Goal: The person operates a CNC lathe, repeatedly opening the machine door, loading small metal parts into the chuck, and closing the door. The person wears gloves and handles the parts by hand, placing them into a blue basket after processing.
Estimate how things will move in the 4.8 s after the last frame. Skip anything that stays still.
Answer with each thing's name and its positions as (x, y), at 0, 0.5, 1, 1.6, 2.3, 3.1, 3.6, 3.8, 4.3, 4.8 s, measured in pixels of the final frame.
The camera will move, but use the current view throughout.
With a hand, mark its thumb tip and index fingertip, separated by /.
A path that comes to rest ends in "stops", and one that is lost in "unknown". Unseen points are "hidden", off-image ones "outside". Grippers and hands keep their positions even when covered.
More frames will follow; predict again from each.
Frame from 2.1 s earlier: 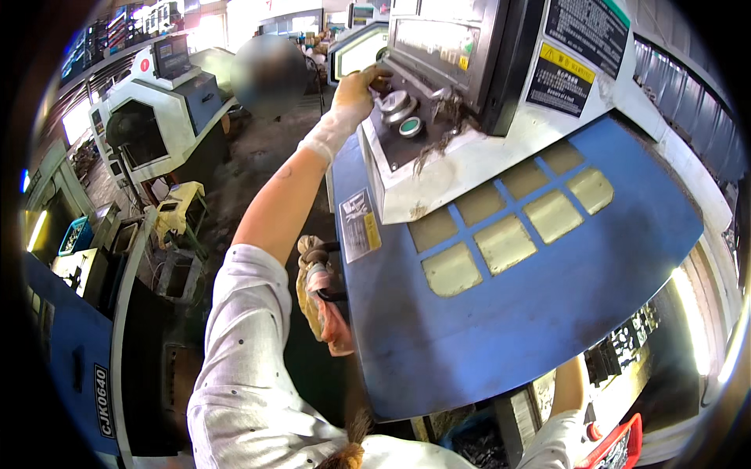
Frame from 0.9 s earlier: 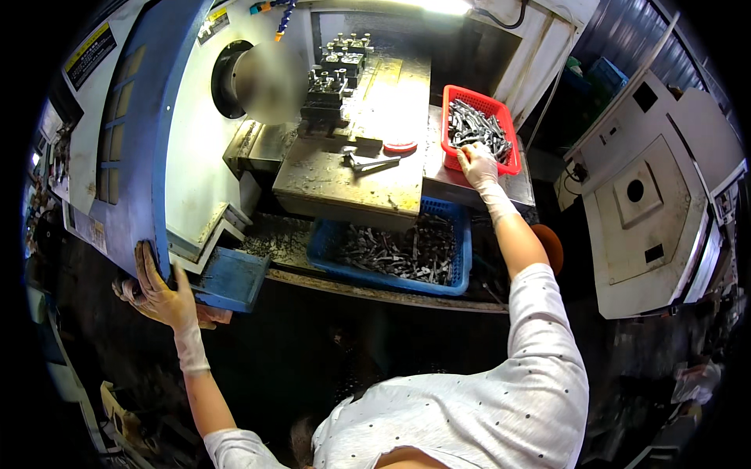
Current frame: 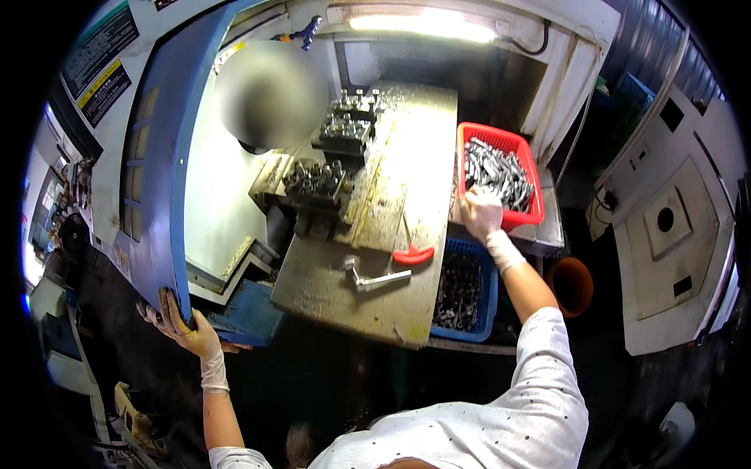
small metal fitting: hidden hidden hidden hidden hidden (99, 141) (119, 131) (120, 138) (127, 125) hidden
left hand: (180, 310)/(165, 292) (208, 289)/(186, 265) outside/(200, 465) (149, 404)/(142, 403) (112, 357)/(114, 360) (76, 199)/(70, 198) (76, 206)/(72, 202) (75, 207)/(71, 203) (74, 203)/(70, 202) (73, 201)/(69, 199)
right hand: (461, 199)/(470, 203) (466, 191)/(471, 189) (240, 354)/(249, 340) (270, 320)/(281, 321) (122, 270)/(125, 270) (99, 168)/(100, 167) (126, 127)/(127, 130) (129, 126)/(129, 130) (133, 125)/(136, 123) (159, 207)/(164, 201)

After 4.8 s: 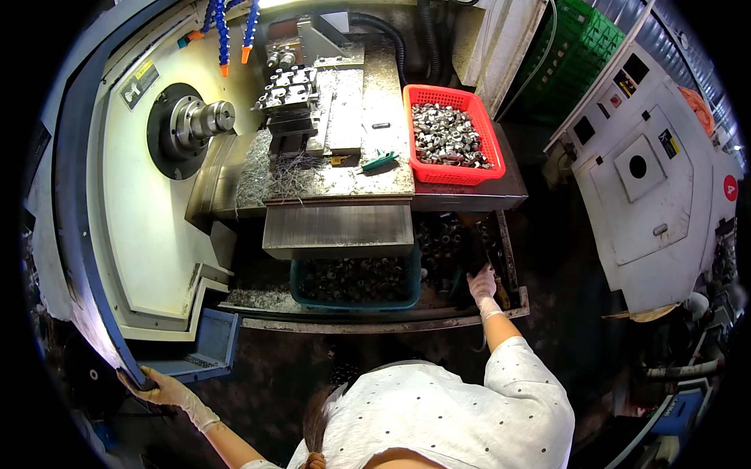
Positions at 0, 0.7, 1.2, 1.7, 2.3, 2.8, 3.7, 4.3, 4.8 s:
air blow gun with hose: (475, 254) (263, 166) (239, 147) (233, 142) (229, 144) (233, 140) (410, 200) hidden hidden
left hand: (135, 371)/(118, 374) (147, 365)/(127, 372) (150, 364)/(130, 373) (149, 368)/(124, 372) (147, 370)/(120, 374) (147, 368)/(119, 372) (149, 369)/(123, 375) (145, 366)/(116, 371) (150, 374)/(122, 382)
right hand: (470, 272)/(494, 259) (273, 149)/(265, 163) (237, 136)/(229, 152) (226, 134)/(221, 147) (224, 132)/(214, 148) (234, 125)/(224, 142) (397, 196)/(387, 186) (392, 257)/(395, 245) (380, 261)/(379, 259)

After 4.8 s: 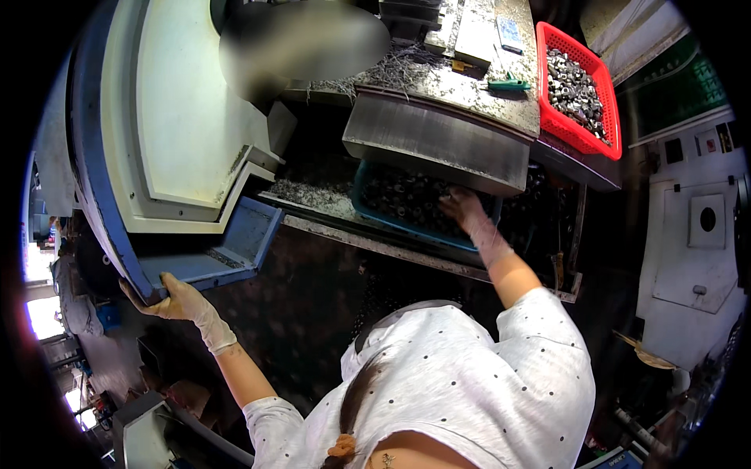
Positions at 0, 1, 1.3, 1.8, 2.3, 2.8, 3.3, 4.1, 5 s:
small metal fitting: (446, 200) outside outside outside outside outside hidden hidden hidden
left hand: (159, 275)/(123, 286) (171, 283)/(143, 293) (156, 310)/(129, 304) unknown
right hand: (452, 188)/(450, 185) outside outside outside outside (264, 123)/(263, 120) (285, 340)/(289, 345) outside outside

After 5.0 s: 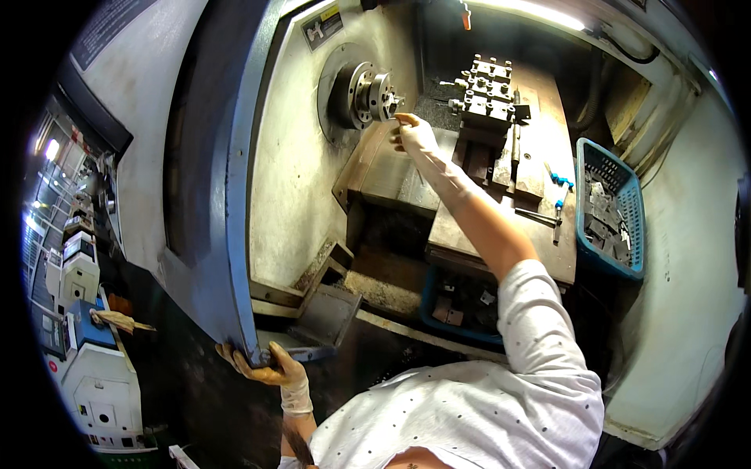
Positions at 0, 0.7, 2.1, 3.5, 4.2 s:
metal hex key: hidden hidden (394, 118) (397, 129) (414, 120)
left hand: (266, 344)/(234, 348) (269, 355)/(236, 360) (360, 179)/(344, 157) (390, 89)/(388, 89) (402, 83)/(399, 83)
right hand: (405, 124)/(399, 123) (407, 105)/(403, 108) (385, 129)/(380, 128) (382, 156)/(389, 155) (415, 124)/(415, 123)

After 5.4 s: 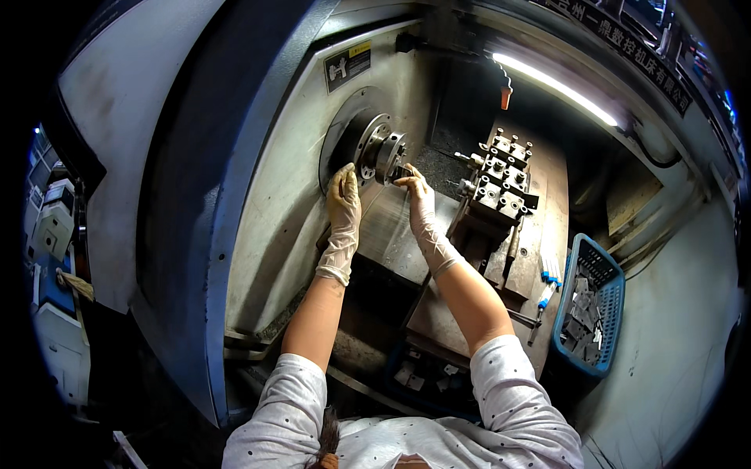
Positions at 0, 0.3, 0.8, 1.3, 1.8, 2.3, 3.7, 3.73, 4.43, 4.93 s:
metal hex key: hidden hidden (406, 199) (406, 199) (410, 180) (411, 196) stops
small flat metal plate: hidden hidden hidden (387, 168) (383, 163) (461, 343) (381, 365) (380, 362) (386, 164) (390, 148)
left hand: (354, 172)/(353, 165) (376, 190)/(373, 182) (380, 186)/(370, 174) (393, 168)/(387, 161) (389, 164)/(387, 161) (453, 332)/(452, 319) (372, 372)/(372, 364) (366, 369)/(367, 360) (387, 162)/(381, 150) (386, 141)/(386, 118)
right hand: (408, 176)/(400, 176) (391, 177)/(403, 155) (393, 157)/(398, 163) (395, 155)/(400, 161) (404, 184)/(403, 189) (471, 333)/(468, 326) (397, 369)/(388, 360) (391, 367)/(384, 357) (470, 395)/(472, 379) unknown

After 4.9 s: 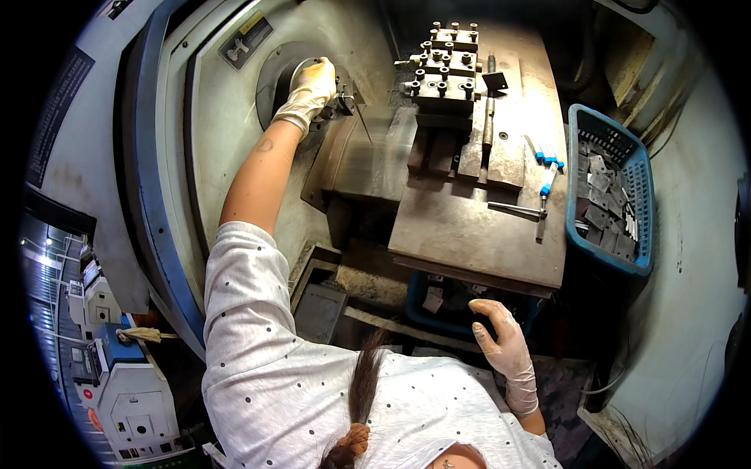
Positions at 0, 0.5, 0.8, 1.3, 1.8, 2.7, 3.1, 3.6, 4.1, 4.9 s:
metal hex key: (363, 122) (363, 122) (363, 122) (363, 122) (363, 122) (338, 114) (354, 121) (371, 67) (368, 102) (369, 104)
left hand: (325, 82)/(317, 63) (328, 74)/(321, 69) (318, 81)/(317, 68) (322, 76)/(315, 66) (325, 84)/(315, 83) (342, 105)/(318, 80) (346, 104)/(320, 87) (348, 103)/(323, 89) (348, 103)/(319, 89) (332, 78)/(324, 71)

